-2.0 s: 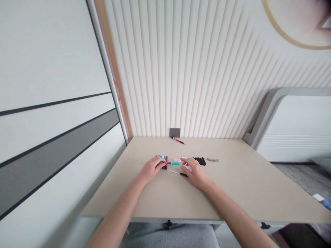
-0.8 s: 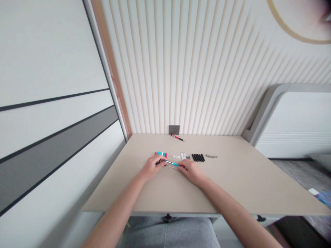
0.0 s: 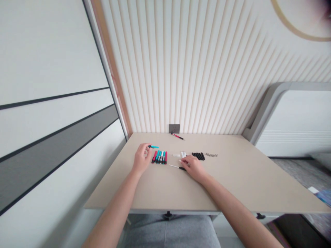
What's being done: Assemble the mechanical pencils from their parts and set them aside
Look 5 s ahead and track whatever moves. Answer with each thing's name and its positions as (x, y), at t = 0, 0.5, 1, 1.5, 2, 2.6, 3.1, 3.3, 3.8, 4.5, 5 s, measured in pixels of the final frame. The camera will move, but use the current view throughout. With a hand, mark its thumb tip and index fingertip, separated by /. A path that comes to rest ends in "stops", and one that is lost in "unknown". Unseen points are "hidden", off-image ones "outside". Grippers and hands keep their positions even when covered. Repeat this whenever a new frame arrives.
turquoise pen barrel: (153, 147) (149, 150) (150, 151) (149, 151) (148, 152) (150, 153) (151, 155) stops
black pen grip section: (182, 169) (182, 169) (182, 169) (182, 169) (182, 169) (182, 169) (182, 169) (182, 169) (180, 167) (177, 162) (169, 160)
thin white pen refill: (174, 167) (174, 167) (174, 167) (174, 167) (174, 167) (174, 167) (174, 167) (174, 167) (174, 165) (173, 153) (175, 155)
left hand: (150, 149)/(152, 146) (147, 152)/(152, 150) (147, 159)/(154, 159) (149, 158)/(152, 159) (146, 158)/(151, 156) (148, 158)/(153, 156) (149, 158)/(154, 156) (149, 159)/(154, 155) (151, 158)/(155, 155) (169, 163)/(170, 161) (172, 163)/(175, 156)
right hand: (182, 162)/(181, 163) (180, 163)/(179, 164) (178, 162)/(178, 164) (178, 158)/(174, 158) (171, 155)/(171, 155) (172, 156)/(172, 155) (173, 155)/(173, 156) (173, 156)/(173, 156) (176, 161)/(177, 162) (175, 156)/(175, 158) (176, 156)/(176, 158)

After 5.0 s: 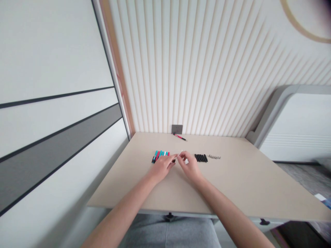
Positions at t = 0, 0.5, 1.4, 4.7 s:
thin white pen refill: (178, 156) (191, 149) (183, 160) hidden
right hand: (179, 157)/(179, 159) (190, 151)/(189, 153) (186, 161)/(184, 162) (183, 188)/(172, 177)

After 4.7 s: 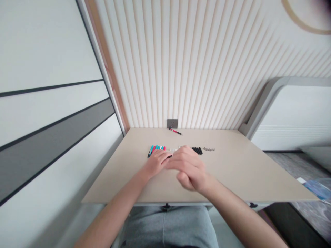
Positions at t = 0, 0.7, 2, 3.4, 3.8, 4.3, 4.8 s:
right hand: (177, 181)/(166, 171) (172, 161)/(171, 159) (176, 163)/(177, 163) (191, 152)/(188, 152) (187, 157)/(186, 157) (183, 160)/(182, 159) (183, 161)/(181, 158)

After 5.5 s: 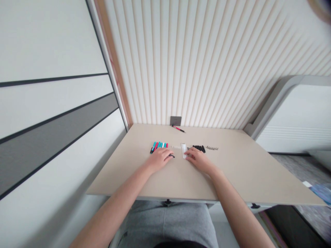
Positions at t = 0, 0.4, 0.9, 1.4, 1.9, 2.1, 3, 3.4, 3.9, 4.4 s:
black pen grip section: (172, 156) (172, 156) (172, 156) (172, 156) (172, 156) (172, 156) (180, 152) (205, 146) stops
right hand: (187, 158)/(184, 155) (187, 158)/(184, 155) (186, 158)/(185, 156) (184, 159)/(183, 153) (186, 159)/(184, 154) (185, 158)/(183, 154) (182, 156)/(180, 155) (207, 148)/(206, 149) stops

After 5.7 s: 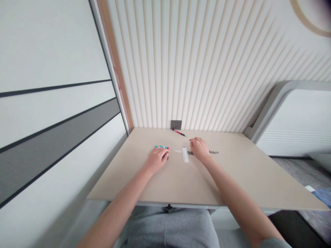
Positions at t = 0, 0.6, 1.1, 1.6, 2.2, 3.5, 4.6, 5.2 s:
red pen barrel: (178, 132) (176, 133) (172, 150) (174, 155) (175, 154) (177, 155) (175, 154) (169, 147)
black pen grip section: (183, 135) (183, 135) (183, 150) (183, 156) (185, 156) (186, 156) (187, 159) (186, 165)
left hand: (168, 154)/(170, 154) (164, 152)/(166, 153) (166, 152)/(167, 147) (169, 157)/(170, 155) (169, 155)/(170, 153) (169, 156)/(172, 153) (169, 154)/(171, 152) (163, 149)/(165, 148)
right hand: (192, 142)/(190, 141) (186, 135)/(185, 137) (188, 149)/(185, 150) (187, 155)/(185, 155) (187, 155)/(186, 161) (185, 157)/(182, 154) (185, 157)/(183, 159) (182, 165)/(182, 166)

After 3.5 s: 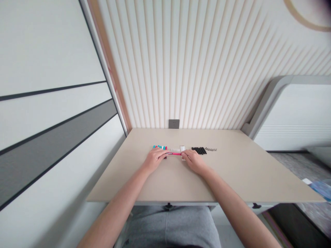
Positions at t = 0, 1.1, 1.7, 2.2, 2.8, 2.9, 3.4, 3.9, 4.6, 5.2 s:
red pen barrel: (174, 154) (172, 153) (166, 146) (170, 158) (168, 155) (163, 149) (144, 149) (146, 150) (147, 150) (150, 151)
black pen grip section: (184, 154) (185, 157) (184, 163) hidden hidden hidden hidden (183, 163) stops
left hand: (167, 155)/(170, 152) (166, 154)/(169, 152) (161, 149)/(163, 148) (168, 157)/(167, 158) (164, 154)/(165, 154) (159, 149)/(160, 149) (143, 152)/(146, 149) (146, 154)/(147, 153) (145, 154)/(146, 155) (147, 156)/(149, 155)
right hand: (182, 156)/(180, 153) (183, 155)/(181, 157) (180, 164)/(180, 165) (177, 162)/(175, 161) (177, 163)/(175, 165) (177, 163)/(174, 164) (175, 163)/(173, 164) (179, 157)/(178, 157) (185, 152)/(182, 152) (181, 145)/(176, 141)

